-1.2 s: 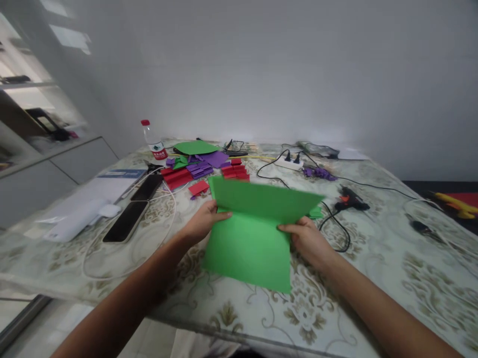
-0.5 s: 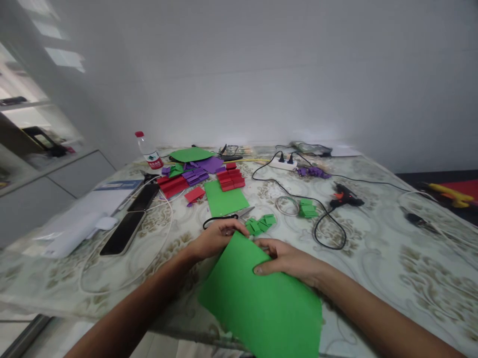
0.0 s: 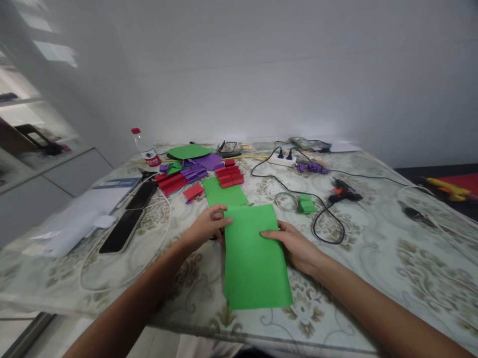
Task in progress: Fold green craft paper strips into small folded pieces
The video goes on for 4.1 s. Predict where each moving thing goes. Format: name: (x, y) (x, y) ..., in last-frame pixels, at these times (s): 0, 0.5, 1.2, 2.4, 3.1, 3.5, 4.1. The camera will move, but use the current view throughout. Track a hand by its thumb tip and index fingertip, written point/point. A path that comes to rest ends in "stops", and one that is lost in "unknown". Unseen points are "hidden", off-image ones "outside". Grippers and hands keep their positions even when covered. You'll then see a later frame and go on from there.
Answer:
large folded green paper sheet: (255, 256) (263, 268) (251, 243) hidden (209, 185) stops
smaller folded green paper sheet: (223, 194) (223, 194) (223, 194) (223, 194) (224, 194) (252, 217) (255, 222)
left hand: (232, 217)/(233, 213) (237, 223)/(238, 218) (223, 206)/(224, 204) unknown
right hand: (259, 233)/(256, 222) (261, 228)/(262, 219) (262, 220)/(264, 220) (256, 221)/(257, 217) (267, 196)/(258, 204) (268, 216)/(269, 207) (260, 227)/(264, 205)

